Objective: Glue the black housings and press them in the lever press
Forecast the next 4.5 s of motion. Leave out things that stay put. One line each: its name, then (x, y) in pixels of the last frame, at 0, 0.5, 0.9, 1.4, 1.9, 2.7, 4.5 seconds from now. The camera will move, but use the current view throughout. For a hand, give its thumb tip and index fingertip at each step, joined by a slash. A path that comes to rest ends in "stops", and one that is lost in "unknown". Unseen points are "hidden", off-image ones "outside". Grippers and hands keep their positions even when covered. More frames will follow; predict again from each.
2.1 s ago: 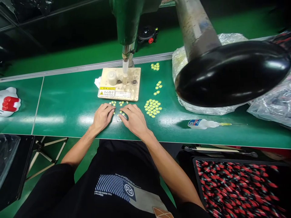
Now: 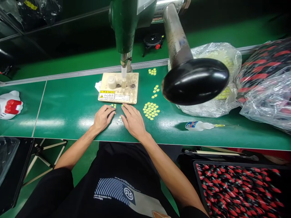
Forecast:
handful of small yellow-green discs: (114, 107) (116, 112) (115, 112) (116, 112) (121, 114) (128, 117) hidden
left hand: (114, 112)/(116, 109) (112, 109)/(116, 104) (113, 110)/(116, 106) (112, 112)/(116, 108) (112, 108)/(113, 107) (110, 106)/(111, 106) (161, 102)/(163, 91)
right hand: (121, 115)/(121, 107) (120, 119)/(119, 115) (121, 119)/(120, 115) (117, 120)/(115, 114) (130, 118)/(127, 114) (142, 122)/(140, 120) (151, 71)/(152, 68)

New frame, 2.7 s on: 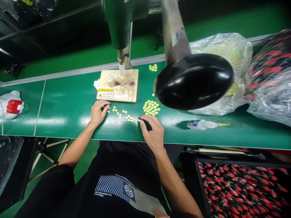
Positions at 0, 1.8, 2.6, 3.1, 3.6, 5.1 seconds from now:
pile of small yellow-green discs: (151, 107) (151, 107) (151, 107) (151, 107) hidden (154, 93)
left hand: (108, 105)/(110, 105) (161, 100)/(164, 88) (171, 115)/(171, 114) (170, 124)/(172, 122) (159, 100)/(161, 95) (140, 77)/(148, 71)
right hand: (141, 121)/(139, 118) (151, 68)/(151, 64) (150, 71)/(146, 77) (140, 77)/(141, 83) unknown

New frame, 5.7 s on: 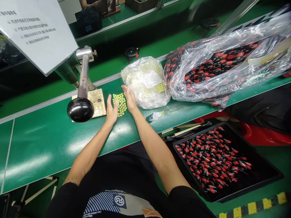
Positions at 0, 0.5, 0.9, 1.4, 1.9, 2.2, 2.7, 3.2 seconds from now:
pile of small yellow-green discs: (120, 104) (120, 104) (119, 104) (119, 101) (120, 97) (120, 97) hidden hidden
left hand: (115, 102)/(111, 94) (123, 116)/(117, 103) (118, 122)/(119, 119) (119, 123)/(120, 118) (121, 125)/(118, 113) (121, 125)/(118, 112) (121, 125)/(119, 112) (121, 125)/(117, 111)
right hand: (129, 87)/(120, 85) (125, 90)/(118, 90) (124, 97)/(122, 97) (122, 118)/(124, 116) (123, 116)/(124, 116) stops

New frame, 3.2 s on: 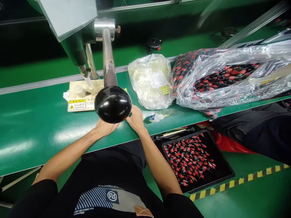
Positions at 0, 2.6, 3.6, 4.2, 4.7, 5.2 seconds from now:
pile of small yellow-green discs: hidden (122, 108) hidden (120, 101) (120, 98) (116, 96)
right hand: (123, 111)/(125, 113) (130, 89)/(129, 84) unknown

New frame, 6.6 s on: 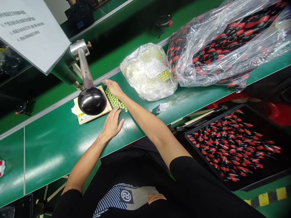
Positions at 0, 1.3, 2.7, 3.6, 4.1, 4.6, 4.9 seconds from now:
pile of small yellow-green discs: (115, 101) (115, 99) (117, 103) (117, 104) (120, 105) stops
right hand: (104, 79)/(101, 84) (103, 79)/(101, 85) (102, 80)/(104, 89) (103, 80)/(107, 90) stops

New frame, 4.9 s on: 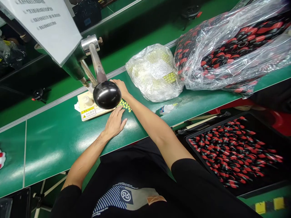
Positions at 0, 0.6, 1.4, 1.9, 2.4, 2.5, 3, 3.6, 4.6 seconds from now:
pile of small yellow-green discs: (123, 104) (122, 103) (120, 100) stops
left hand: (126, 119)/(126, 110) (126, 119)/(126, 110) (125, 120)/(126, 112) (123, 119)/(124, 119) stops

